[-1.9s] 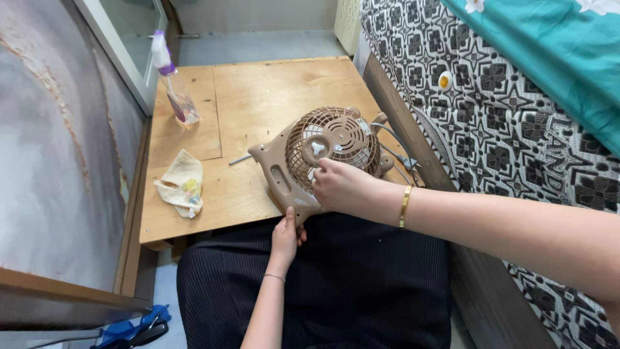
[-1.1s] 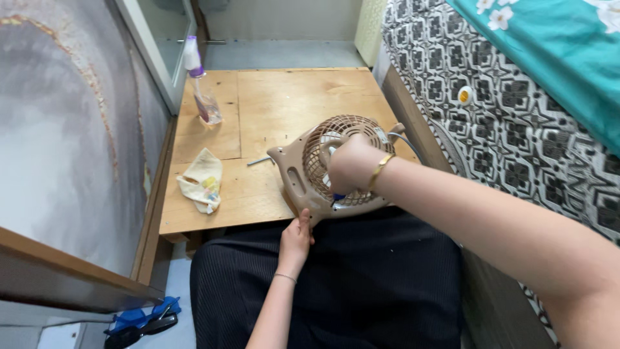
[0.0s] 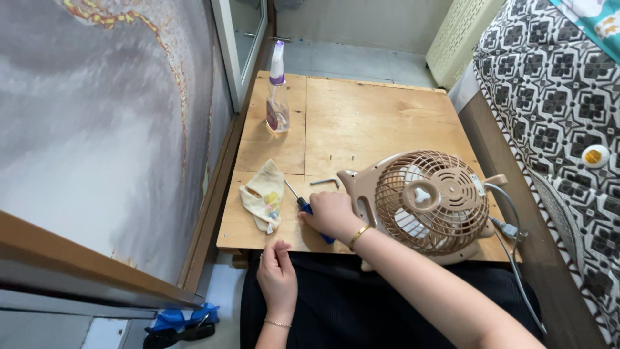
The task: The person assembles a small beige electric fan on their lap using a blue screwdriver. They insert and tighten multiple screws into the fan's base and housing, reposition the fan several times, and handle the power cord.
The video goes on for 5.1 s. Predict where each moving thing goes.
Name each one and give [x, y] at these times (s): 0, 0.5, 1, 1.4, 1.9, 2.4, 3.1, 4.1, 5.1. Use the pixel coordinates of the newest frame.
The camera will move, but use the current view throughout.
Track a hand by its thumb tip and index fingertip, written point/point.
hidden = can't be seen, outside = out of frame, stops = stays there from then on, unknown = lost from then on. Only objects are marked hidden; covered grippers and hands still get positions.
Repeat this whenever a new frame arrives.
small beige electric fan: [422, 206] [422, 206] [422, 206] [422, 206] [422, 206] [418, 215] [425, 222] [433, 217] [445, 224]
small screw: [353, 157] hidden hidden hidden hidden hidden hidden [448, 226] hidden
left hand: [282, 243]/[281, 241] [286, 236]/[271, 226] [285, 235]/[278, 228] [285, 235]/[280, 230] [284, 245]/[278, 240] [361, 261]/[354, 252] [386, 270]/[362, 254] [357, 233]/[345, 227] [383, 265]/[356, 248]
right hand: [302, 216]/[319, 210] [345, 138]/[338, 140] [356, 147]/[358, 148] [353, 150]/[353, 147] [397, 124]/[392, 122] [459, 164]/[455, 161] [490, 206]/[487, 203] [449, 226]/[449, 223] [486, 269]/[494, 266]

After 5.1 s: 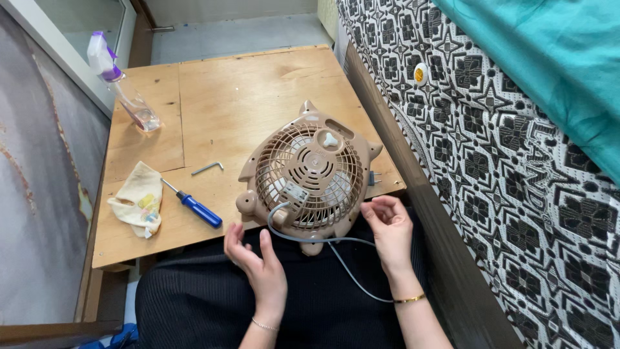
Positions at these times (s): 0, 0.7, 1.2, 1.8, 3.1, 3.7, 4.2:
small beige electric fan: [310, 178] [298, 156] stops
blue-handled screwdriver: [194, 205] [194, 205] [194, 205] [195, 204] [174, 231] [264, 221] [341, 181]
left hand: [266, 234]/[239, 226] [291, 210]/[258, 195] [273, 221]/[252, 208] [233, 231]/[215, 221] [166, 236]/[131, 233] [278, 227]/[265, 202] [297, 208]/[296, 194]
right hand: [366, 207]/[373, 201] [337, 195]/[343, 191] [323, 186]/[332, 183] [337, 188]/[340, 187] [329, 231]/[331, 225] [277, 235]/[274, 198] [342, 176]/[363, 135]

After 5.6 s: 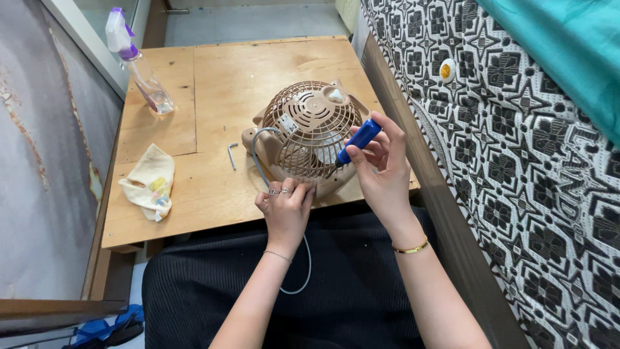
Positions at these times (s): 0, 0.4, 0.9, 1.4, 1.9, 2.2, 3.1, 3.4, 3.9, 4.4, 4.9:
small beige electric fan: [310, 134] [309, 132] [309, 132] [315, 133] [320, 126] stops
blue-handled screwdriver: [355, 146] [353, 151] [357, 150] [359, 159] [359, 159] [363, 161] [357, 162] [368, 152] [357, 161] stops
left hand: [311, 191]/[308, 188] [311, 191]/[308, 187] [311, 190]/[299, 177] [319, 193]/[309, 181] [362, 169]/[357, 152] [374, 174]/[361, 141] [367, 164]/[359, 142] [366, 163]/[366, 145] [369, 166]/[359, 140] [369, 168]/[366, 147] [361, 169]/[359, 148]
right hand: [348, 149]/[375, 114] [349, 151]/[370, 119] [353, 150]/[376, 119] [344, 160]/[377, 138] [365, 152]/[376, 139] [362, 138]/[386, 147] [359, 135]/[380, 151] [382, 151]/[380, 135] [356, 142]/[382, 159] [370, 151]/[383, 147] [357, 153]/[386, 153]

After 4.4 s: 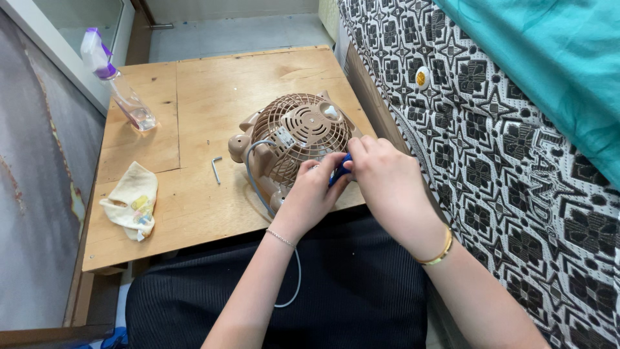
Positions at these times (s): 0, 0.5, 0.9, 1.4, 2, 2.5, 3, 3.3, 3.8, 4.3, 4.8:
blue-handled screwdriver: [340, 170] [339, 171] [341, 174] [345, 169] [334, 176] [336, 172] [331, 180] stops
left hand: [350, 178]/[345, 159] [343, 179]/[340, 159] [339, 189]/[341, 160] [346, 182]/[344, 161] [354, 183]/[339, 156] [343, 179]/[340, 158] [346, 180]/[338, 156] [340, 180]/[329, 150] [286, 161]/[261, 133] [278, 157]/[261, 157] [279, 156]/[261, 154]
right hand: [349, 162]/[361, 158] [336, 165]/[366, 163] [341, 165]/[360, 158] [348, 175]/[370, 170] [331, 155]/[355, 162] [354, 172]/[342, 156] [346, 166]/[349, 162] [346, 173]/[346, 166] [347, 176]/[342, 169] [339, 174]/[320, 164] [339, 183]/[333, 168]

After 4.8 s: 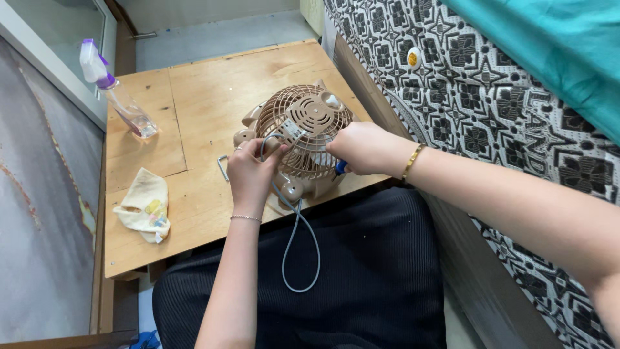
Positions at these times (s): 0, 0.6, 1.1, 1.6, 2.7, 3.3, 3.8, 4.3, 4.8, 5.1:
small beige electric fan: [300, 139] [301, 148] [298, 145] [301, 145] [291, 130] [293, 138] [294, 131] [291, 139] [295, 142] [295, 142]
blue-handled screwdriver: [341, 166] [347, 173] [344, 172] hidden [328, 160] [331, 159] [335, 159] [323, 147] [279, 205] [277, 230]
left hand: [289, 147]/[271, 148] [287, 151]/[269, 149] [287, 150]/[270, 149] [288, 153]/[271, 151] [285, 153]/[268, 149] [276, 156]/[262, 156] [285, 154]/[270, 150] [280, 160]/[262, 152] [237, 181]/[225, 189] [234, 181]/[224, 185]
right hand: [348, 169]/[341, 156] [358, 155]/[349, 151] [351, 161]/[353, 158] [356, 173]/[352, 166] [338, 165]/[351, 164] [341, 161]/[337, 156] [336, 167]/[355, 164] [327, 149]/[350, 138] [296, 212]/[302, 222] [294, 236]/[296, 241]

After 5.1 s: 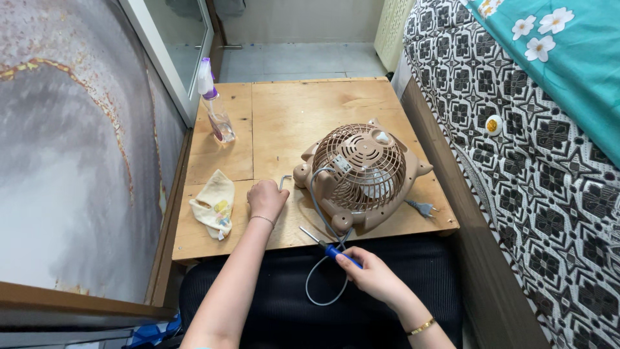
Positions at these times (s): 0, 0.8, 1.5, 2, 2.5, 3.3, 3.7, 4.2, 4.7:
blue-handled screwdriver: [334, 253] [284, 222] [281, 228] stops
metal hex key: [283, 182] [271, 237] [392, 207] [388, 206] [390, 214] [390, 214] [381, 211] [386, 211] hidden
left hand: [285, 191]/[274, 194] [262, 242]/[270, 254] [349, 233]/[350, 229] [305, 237]/[289, 220] [336, 231]/[321, 213] [350, 220]/[325, 214] stops
right hand: [338, 259]/[337, 264] [290, 242]/[289, 219] [405, 206]/[408, 200] [395, 203]/[398, 198] [392, 210]/[396, 208] [395, 214]/[397, 209] [382, 208]/[397, 211] [388, 199]/[399, 211] [386, 200]/[393, 207]

